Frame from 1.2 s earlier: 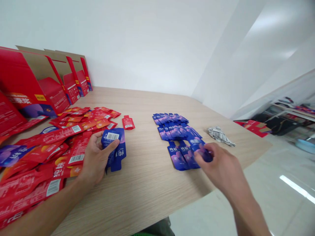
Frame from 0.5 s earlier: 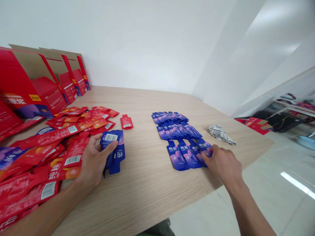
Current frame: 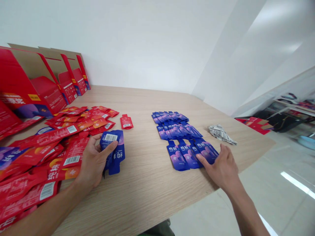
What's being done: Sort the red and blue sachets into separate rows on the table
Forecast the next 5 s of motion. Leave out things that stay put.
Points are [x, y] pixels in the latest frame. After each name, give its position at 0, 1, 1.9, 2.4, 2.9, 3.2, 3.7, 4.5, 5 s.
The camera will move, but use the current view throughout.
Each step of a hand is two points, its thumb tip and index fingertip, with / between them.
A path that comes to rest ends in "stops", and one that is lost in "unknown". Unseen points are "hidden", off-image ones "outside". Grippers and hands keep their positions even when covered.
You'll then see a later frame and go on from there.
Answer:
blue sachet: [119, 153] [121, 154] [128, 171] [134, 173] [188, 148] [203, 149] [204, 148] [211, 154] [211, 154]
blue sachet: [108, 144] [111, 144] [119, 158] [111, 151] [112, 151] [113, 151] [115, 152] [131, 172] [137, 159]
left hand: [118, 142]/[108, 135] [121, 143]/[110, 136] [130, 148]/[125, 148] [120, 139]/[112, 138] [119, 140]/[112, 137] [122, 141]/[114, 138] [123, 141]/[115, 139] [133, 157]/[142, 163] [138, 158]/[137, 165]
right hand: [198, 152]/[220, 144] [191, 163]/[219, 148] [145, 174]/[136, 168] [142, 185]/[139, 175] [185, 151]/[189, 150] [194, 151]/[199, 152] [192, 152]/[198, 152] [144, 166]/[136, 163] [141, 163]/[147, 152]

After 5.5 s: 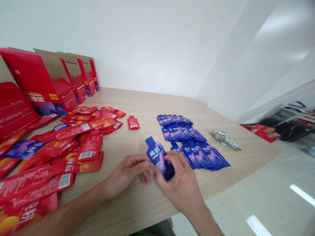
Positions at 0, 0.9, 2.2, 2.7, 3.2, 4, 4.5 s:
blue sachet: [160, 159] [186, 154] hidden hidden hidden hidden hidden
blue sachet: [25, 149] [25, 149] hidden [41, 137] [41, 132] [149, 153] [155, 157]
red sachet: [74, 131] [74, 131] [74, 131] [101, 138] [119, 145] stops
left hand: [152, 162]/[154, 169] [151, 167]/[152, 163] unknown
right hand: [163, 165]/[165, 158] [187, 155]/[189, 154] [162, 160]/[165, 148] [156, 167]/[158, 153] [154, 172]/[155, 157] [153, 161]/[148, 154] [153, 166]/[157, 154]

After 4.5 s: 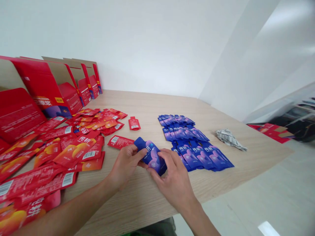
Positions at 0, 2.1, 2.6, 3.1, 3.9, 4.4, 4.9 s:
blue sachet: hidden hidden hidden [75, 136] [106, 128] [149, 155] [157, 159]
left hand: [154, 149]/[150, 154] [81, 135]/[77, 134] [82, 134]/[83, 133] [70, 138]/[77, 131] [104, 115]/[98, 116] [144, 142]/[139, 141] [154, 151]/[149, 153]
right hand: [152, 165]/[156, 154] [166, 168]/[165, 161] [167, 169]/[164, 161] [164, 169]/[162, 162] [148, 166]/[148, 155] [145, 154]/[146, 158] [157, 165]/[159, 159]

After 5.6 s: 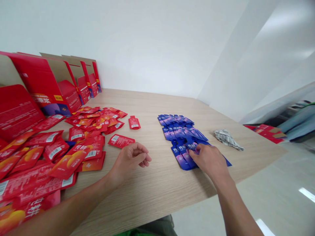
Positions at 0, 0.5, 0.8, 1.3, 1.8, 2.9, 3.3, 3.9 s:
blue sachet: [71, 144] [71, 144] [71, 144] hidden hidden [149, 144] [140, 155] [206, 142]
left hand: [149, 154]/[146, 153] [147, 155]/[145, 153] [142, 150]/[141, 150] [81, 138]/[62, 143] [85, 136]/[73, 142] [142, 165]/[143, 149] [139, 147]/[137, 153] [143, 156]/[141, 156]
right hand: [191, 149]/[197, 152] [192, 150]/[197, 155] [190, 150]/[197, 152] [169, 147]/[172, 138] [160, 151]/[163, 141] [144, 146]/[138, 150] [136, 159]/[146, 148] [203, 144]/[207, 143]

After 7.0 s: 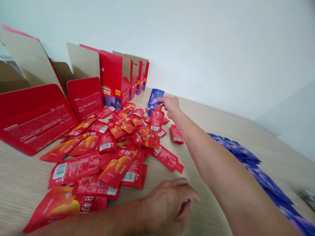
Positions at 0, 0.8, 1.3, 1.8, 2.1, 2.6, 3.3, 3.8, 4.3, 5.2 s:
blue sachet: hidden [190, 172] [194, 186] [271, 150] [266, 161] [254, 149] [248, 152] [248, 153] hidden hidden
left hand: [191, 207]/[196, 208] [189, 168]/[179, 175] [203, 185]/[188, 191] [203, 214]/[197, 211] [200, 214]/[194, 219] [198, 215]/[195, 224] [196, 213]/[195, 224] [196, 215]/[195, 225] [195, 218]/[199, 227] [197, 232]/[199, 233]

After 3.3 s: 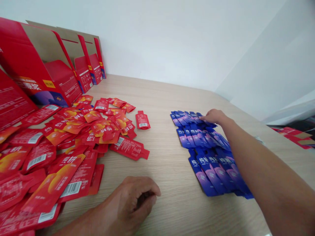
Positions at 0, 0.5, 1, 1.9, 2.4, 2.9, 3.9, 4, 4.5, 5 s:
blue sachet: hidden hidden hidden [93, 119] [89, 116] [88, 105] [170, 185] [181, 187] [228, 127] [205, 133]
left hand: [155, 196]/[156, 206] [155, 197]/[155, 207] [154, 201]/[157, 209] [159, 211]/[163, 209] [164, 214]/[166, 209] [156, 212]/[164, 211] [175, 179]/[170, 186] [186, 189]/[179, 194] [178, 205]/[177, 199] [173, 210]/[178, 209]
right hand: [199, 119]/[206, 120] [198, 118]/[206, 120] [161, 99]/[160, 99] [102, 114]/[100, 116] [86, 125]/[91, 117] [99, 104]/[99, 104] [162, 196]/[164, 174] [172, 195]/[175, 179] [220, 131]/[230, 126] [198, 130]/[208, 125]

